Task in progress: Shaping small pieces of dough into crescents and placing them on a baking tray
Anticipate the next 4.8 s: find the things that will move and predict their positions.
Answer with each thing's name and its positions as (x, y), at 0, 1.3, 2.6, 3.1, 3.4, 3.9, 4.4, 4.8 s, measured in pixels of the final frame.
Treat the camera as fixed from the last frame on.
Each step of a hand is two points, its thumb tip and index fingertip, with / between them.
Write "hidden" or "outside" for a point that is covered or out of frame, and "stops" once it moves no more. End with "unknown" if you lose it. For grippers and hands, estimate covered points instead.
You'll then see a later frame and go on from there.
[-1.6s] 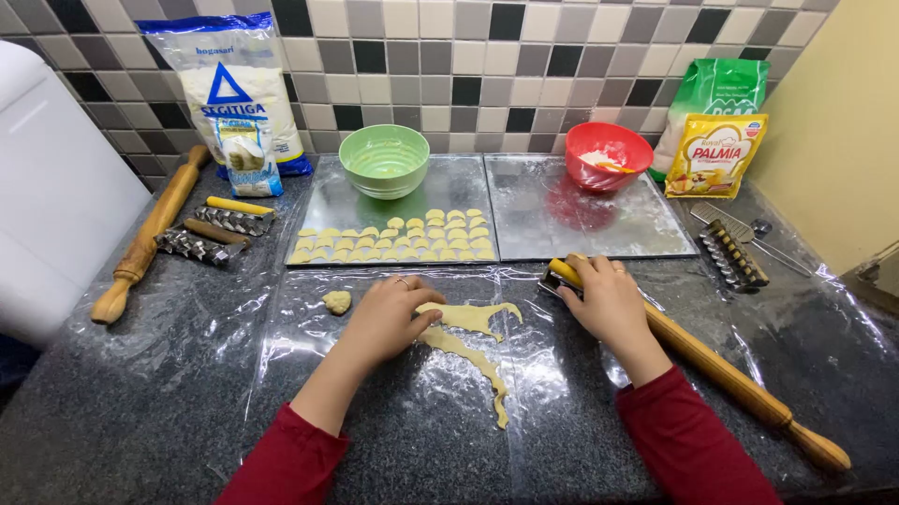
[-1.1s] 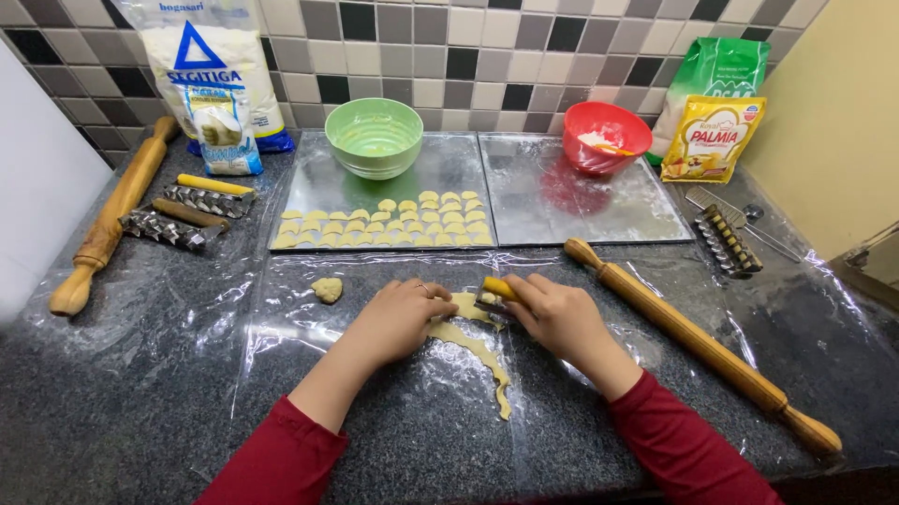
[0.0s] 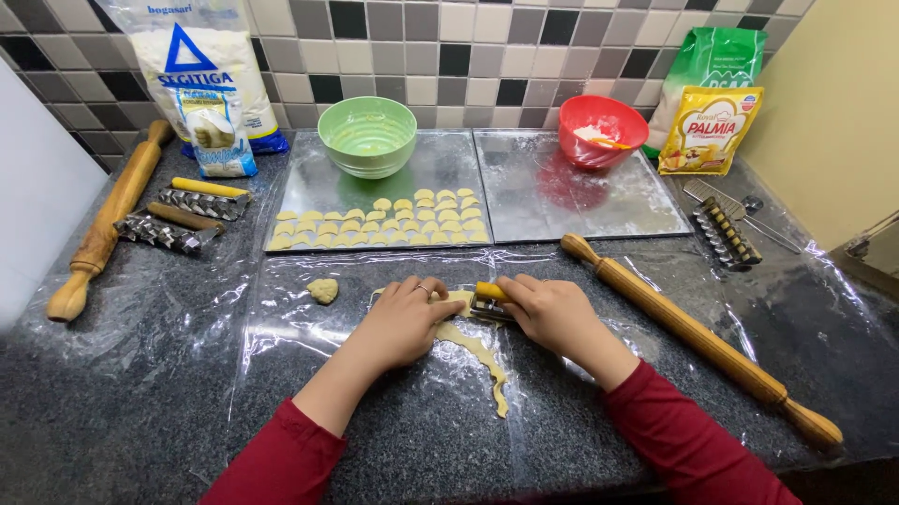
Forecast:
yellow-handled metal dough cutter: (503, 304) (594, 265) stops
short flat strip of dough: (458, 303) (475, 305) (477, 304) (475, 304) (474, 306) (470, 306) stops
left hand: (436, 318)/(460, 310) (467, 301)/(463, 295) (464, 301)/(458, 295) (465, 304)/(461, 297) (480, 290)/(476, 286) (475, 276)/(468, 274) (461, 284)/(462, 277) (463, 284)/(463, 279)
right hand: (507, 306)/(498, 285) (493, 302)/(493, 294) (495, 292)/(496, 287) (497, 292)/(497, 286) (498, 290)/(498, 286) (501, 281)/(498, 277) (489, 309)/(488, 303) (484, 303)/(487, 301)

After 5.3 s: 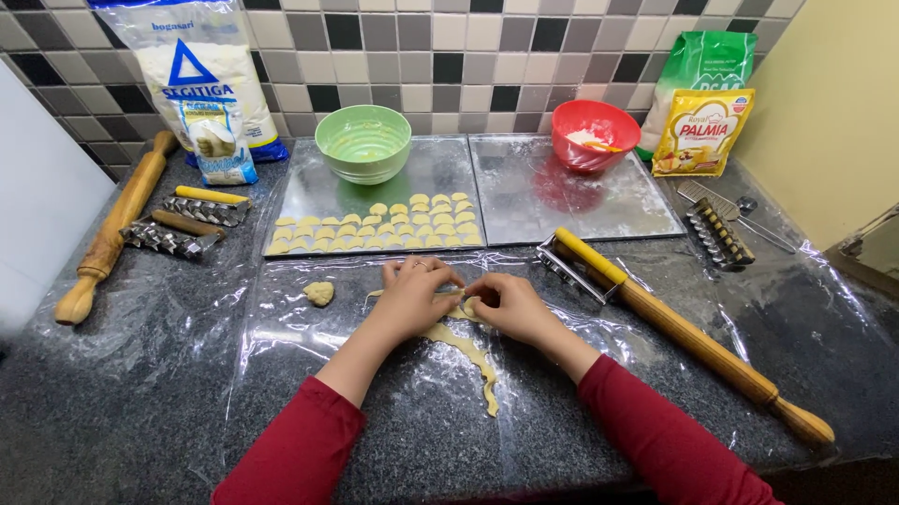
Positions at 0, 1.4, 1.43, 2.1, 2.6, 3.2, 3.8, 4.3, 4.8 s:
short flat strip of dough: (455, 307) (459, 316) (458, 315) (437, 300) stops
small dough crescent: (471, 304) (479, 288) (479, 287) (380, 210) (401, 196) stops
left hand: (458, 303)/(459, 286) (481, 292)/(479, 285) (480, 292)/(478, 286) (382, 204)/(378, 204) (399, 191)/(400, 198) stops
right hand: (473, 306)/(468, 295) (483, 291)/(479, 271) (484, 292)/(480, 270) (488, 296)/(482, 286) (482, 309)/(476, 304) (479, 316)/(473, 310) (478, 321)/(470, 314) stops

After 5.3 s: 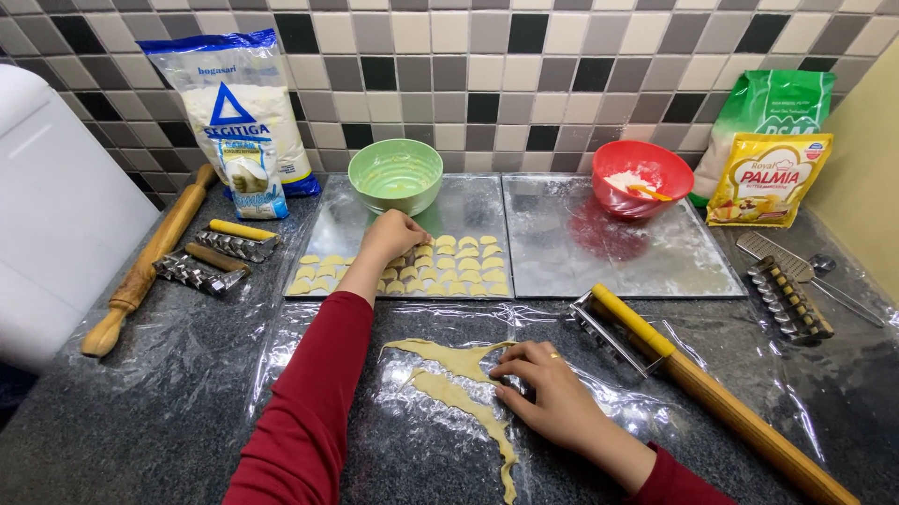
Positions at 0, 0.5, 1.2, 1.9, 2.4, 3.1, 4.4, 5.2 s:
yellow-handled metal dough cutter: (622, 330) (622, 330) (622, 332) (593, 335) (583, 337) (498, 367) (557, 320) (597, 330)
left hand: (431, 236)/(425, 246) (431, 238)/(415, 240) (438, 294)/(437, 282) (483, 411)/(477, 367) (485, 425)/(479, 381) (466, 426)/(458, 346) (453, 323)/(459, 314) (463, 352)/(460, 347)
right hand: (496, 390)/(490, 376) (497, 391)/(490, 377) (577, 315)/(576, 299) (587, 333)/(593, 312) (580, 337)/(585, 313) (497, 366)/(489, 345) (553, 319)/(557, 295) (493, 350)/(497, 345)

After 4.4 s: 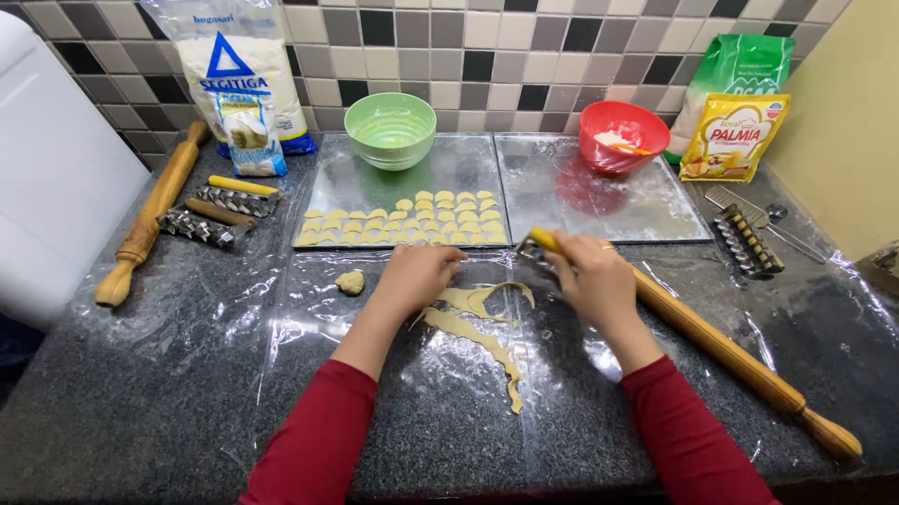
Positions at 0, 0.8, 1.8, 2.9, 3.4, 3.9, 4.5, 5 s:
yellow-handled metal dough cutter: (553, 257) (590, 266) stops
small dough crescent: hidden hidden hidden hidden (476, 301) (478, 300) (501, 282) (505, 272)
left hand: (457, 266)/(461, 259) (467, 292)/(463, 288) (464, 291)/(458, 283) (463, 295)/(458, 283) (464, 295)/(457, 283) (462, 295)/(458, 283) (464, 303)/(458, 283) (473, 300)/(471, 281)
right hand: (549, 258)/(552, 236) (493, 290)/(497, 286) (488, 295)/(480, 289) (476, 297)/(473, 281) (472, 301)/(473, 293) (478, 305)/(472, 290) (498, 287)/(497, 266) (510, 269)/(511, 253)

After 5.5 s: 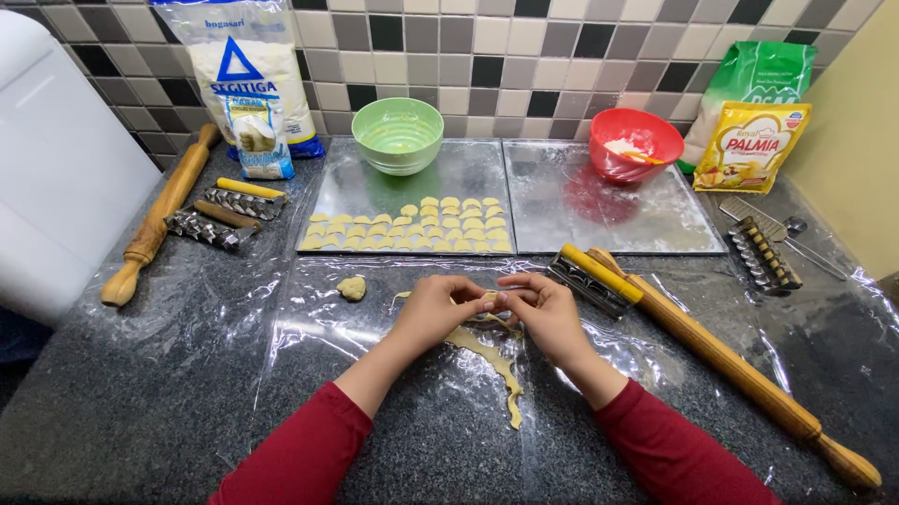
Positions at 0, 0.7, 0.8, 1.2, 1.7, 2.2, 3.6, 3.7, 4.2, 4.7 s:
yellow-handled metal dough cutter: (596, 281) (596, 281) (596, 281) (596, 281) (596, 281) (596, 281) (557, 261) (525, 271) (480, 301) (481, 301)
short flat strip of dough: (472, 316) (448, 302) stops
small dough crescent: (492, 299) (382, 201) (381, 202) (388, 206) stops
left hand: (490, 308)/(488, 298) (383, 201)/(383, 202) (386, 198)/(384, 204) (394, 203)/(392, 210) (390, 203)/(382, 214) (374, 202)/(371, 191) (433, 314)/(455, 310) (433, 316)/(454, 313) (423, 313)/(445, 312) (420, 314)/(440, 312)
right hand: (497, 296)/(499, 280) (492, 309)/(488, 301) (492, 313)/(486, 307) (492, 314)/(487, 312) (490, 316)/(484, 313) (507, 298)/(506, 291) (549, 257)/(551, 237) (517, 270)/(520, 252) (471, 298)/(466, 282) (471, 298)/(466, 284)

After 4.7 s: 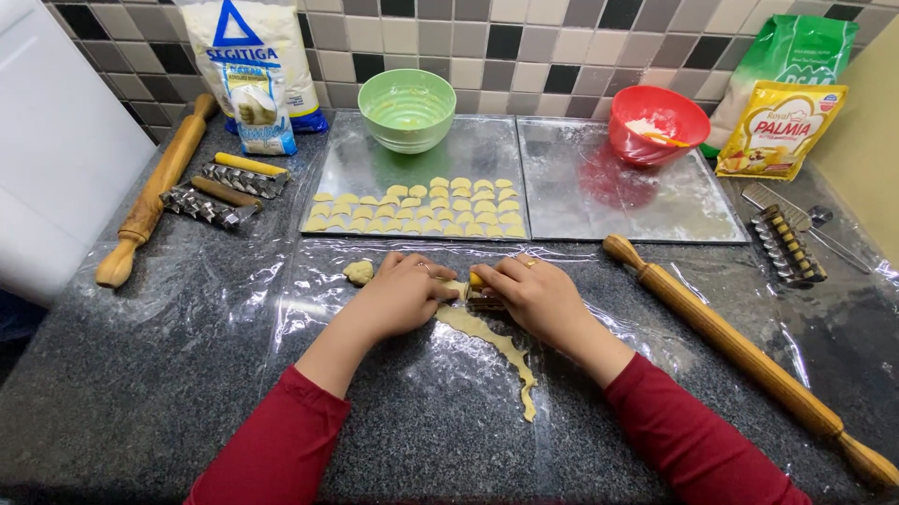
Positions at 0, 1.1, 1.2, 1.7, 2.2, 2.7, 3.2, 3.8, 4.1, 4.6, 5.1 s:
yellow-handled metal dough cutter: (497, 292) (595, 257) (595, 259) (602, 271) stops
short flat strip of dough: (457, 290) (457, 290) (457, 290) (465, 294) (453, 289) (453, 289) (452, 289) (454, 288) (458, 287) (472, 285) (486, 298)
small dough crescent: hidden hidden hidden hidden (471, 295) (471, 295) (471, 294) (469, 295) (477, 296) (491, 280) (493, 274)
left hand: (430, 303)/(451, 301) (457, 290)/(454, 280) (456, 289)/(453, 281) (457, 286)/(446, 280) (454, 277)/(442, 272) (450, 284)/(440, 280) (450, 285)/(441, 280) (455, 286)/(443, 280) (456, 288)/(442, 283) (481, 289)/(479, 266) (492, 308)/(489, 294)
right hand: (485, 288)/(481, 273) (572, 252)/(572, 233) (569, 254)/(568, 233) (491, 275)/(496, 273) (502, 256)/(502, 256) (485, 292)/(477, 286) (476, 289)/(475, 281) (472, 293)/(472, 286) (478, 290)/(473, 281) (488, 283)/(486, 264) (498, 269)/(499, 254)

